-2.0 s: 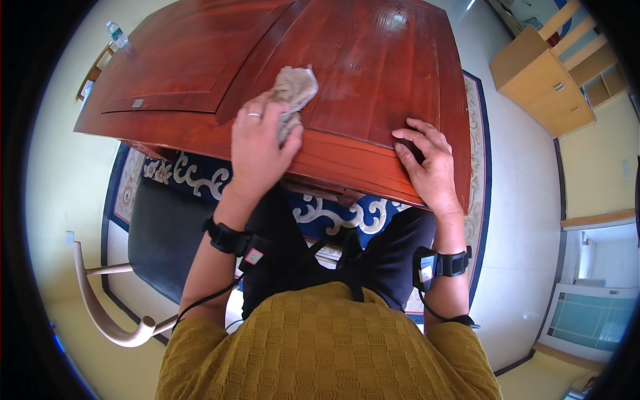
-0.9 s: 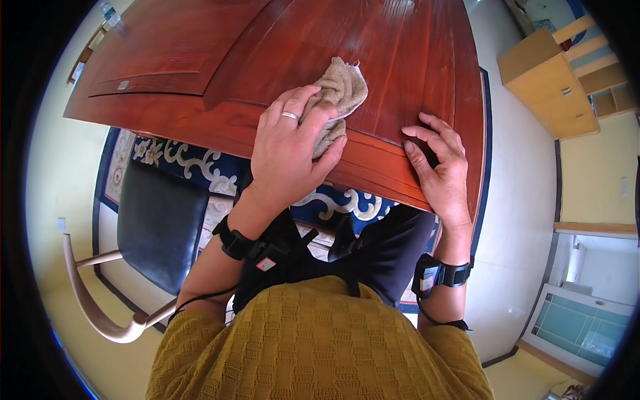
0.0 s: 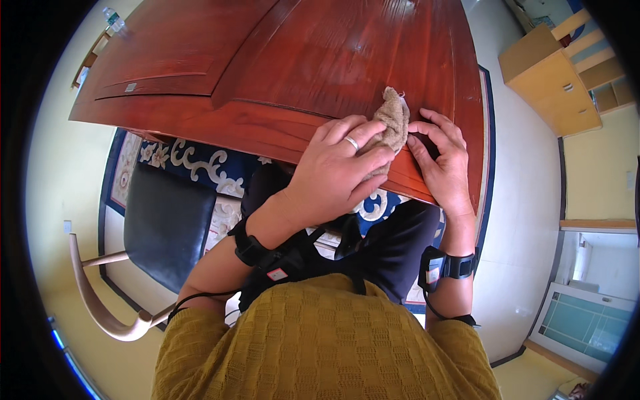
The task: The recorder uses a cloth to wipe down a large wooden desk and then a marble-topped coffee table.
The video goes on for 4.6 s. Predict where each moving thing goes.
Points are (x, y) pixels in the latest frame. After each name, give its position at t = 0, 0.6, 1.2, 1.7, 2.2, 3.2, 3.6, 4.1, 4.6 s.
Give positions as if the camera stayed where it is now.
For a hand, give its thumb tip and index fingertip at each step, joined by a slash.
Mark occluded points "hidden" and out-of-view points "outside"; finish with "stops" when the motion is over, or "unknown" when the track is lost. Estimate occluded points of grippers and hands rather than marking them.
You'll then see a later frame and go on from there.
beige cleaning cloth: (388, 128) (371, 111) (366, 105) (305, 77) (340, 118) (421, 125) (417, 88) (419, 130) (417, 115)
left hand: (379, 173)/(383, 150) (354, 153)/(357, 129) (357, 156)/(367, 124) (317, 121)/(315, 89) (268, 95)/(264, 78) (262, 100)/(264, 82) stops
right hand: (410, 141)/(412, 126) (410, 136)/(411, 121) (414, 134)/(413, 121) (412, 131)/(414, 118) (399, 134)/(411, 111) (402, 152)/(408, 126) (388, 106)/(393, 83) (394, 158)/(397, 131) (390, 142)/(395, 117)

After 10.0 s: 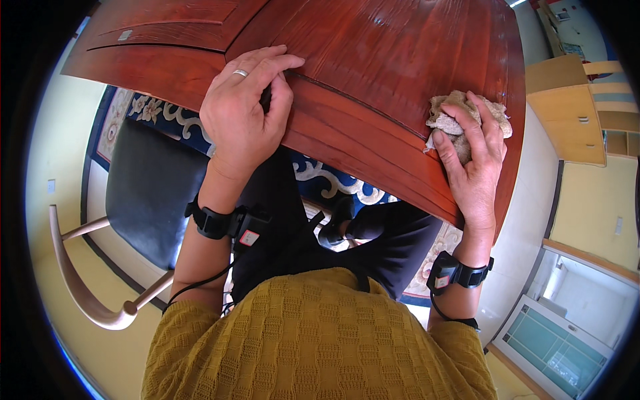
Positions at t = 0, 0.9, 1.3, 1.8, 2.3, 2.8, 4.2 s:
beige cleaning cloth: (466, 120) (476, 105) (402, 122) (378, 106) (451, 71) (420, 79) (391, 174)
left hand: (279, 73)/(296, 60) (289, 68)/(303, 52) (294, 70)/(306, 52) (295, 70)/(309, 51) (300, 66)/(313, 50) (298, 68)/(312, 52) (417, 151)/(414, 99)
right hand: (434, 135)/(448, 111) (447, 120)/(456, 97) (391, 151)/(389, 128) (383, 131)/(383, 98) (423, 97)/(432, 74) (437, 106)/(432, 93) (438, 74)/(443, 55)

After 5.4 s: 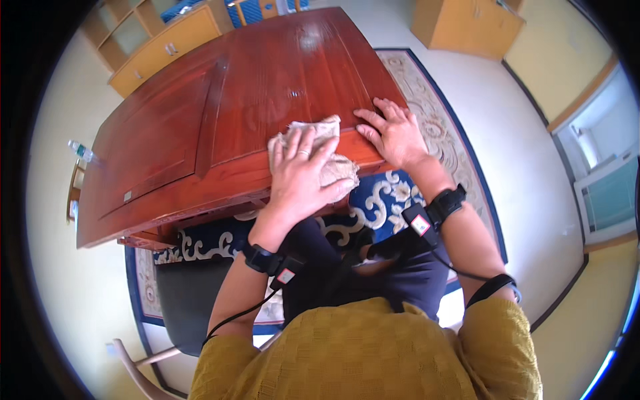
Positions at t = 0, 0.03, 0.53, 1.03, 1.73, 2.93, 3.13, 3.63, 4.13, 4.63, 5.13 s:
beige cleaning cloth: (320, 152) (319, 150) (294, 167) (360, 147) (344, 138) (340, 7) outside outside outside outside outside
left hand: (335, 180)/(326, 139) (341, 180)/(333, 138) (306, 196)/(303, 153) (370, 184)/(376, 143) (377, 152)/(354, 121) (328, 0)/(332, 8) outside outside outside outside outside
right hand: (361, 129)/(361, 111) (361, 128)/(361, 111) (357, 129)/(351, 110) (463, 159)/(459, 152) (519, 107)/(513, 103) outside outside outside outside outside outside

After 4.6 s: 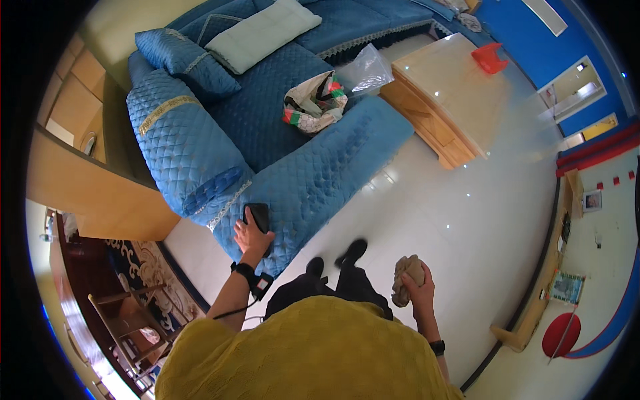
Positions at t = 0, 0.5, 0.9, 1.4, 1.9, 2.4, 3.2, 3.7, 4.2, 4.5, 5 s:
beige cleaning cloth: (406, 278) (409, 179) (395, 163) (395, 156) (403, 162) (456, 163) (459, 163) (449, 151) (454, 150) stops
black smartphone: (257, 217) (256, 217) (250, 220) (250, 219) (250, 220) (250, 230) stops
beige tote bag with red and green stripes: (315, 103) (315, 103) (315, 103) (315, 103) (315, 103) (315, 103) (315, 103) (283, 128) (292, 118) (290, 120) (289, 128)
left hand: (269, 234)/(246, 206) (262, 244)/(237, 217) (269, 243)/(231, 235) (271, 234)/(236, 232) (264, 242)/(229, 235) (295, 217)/(270, 210) (330, 152)/(314, 132) (261, 176)/(263, 185) (278, 162)/(270, 153) (300, 165)/(291, 154) (296, 172)/(292, 175)
right hand: (403, 275)/(415, 261) (404, 172)/(408, 159) (386, 159)/(387, 145) (385, 150)/(386, 136) (397, 158)/(398, 145) (453, 158)/(454, 148) (455, 159)/(459, 157) (445, 146)/(449, 145) (450, 145)/(454, 140) stops

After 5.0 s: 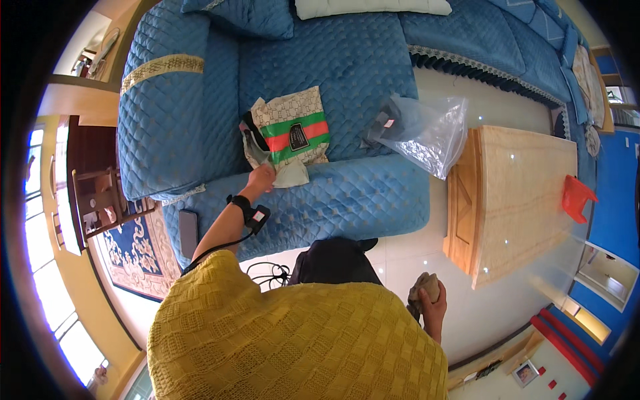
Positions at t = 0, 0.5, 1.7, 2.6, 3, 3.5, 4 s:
beige cleaning cloth: (423, 293) (423, 290) (524, 206) (525, 161) (525, 167) (535, 172) (529, 182)
beige tote bag with red and green stripes: (287, 136) (293, 131) (345, 123) stops
left hand: (276, 177)/(271, 176) (263, 162)/(261, 143) (402, 153)/(414, 147) (473, 36)/(477, 41) (515, 41)/(517, 46) (569, 100)/(569, 103) (554, 106)/(553, 110)
right hand: (420, 290)/(434, 280) (420, 288)/(436, 278) (540, 205)/(542, 205) (515, 174)/(515, 175) (516, 169)/(514, 174) (528, 182)/(522, 188) (514, 182)/(515, 191)

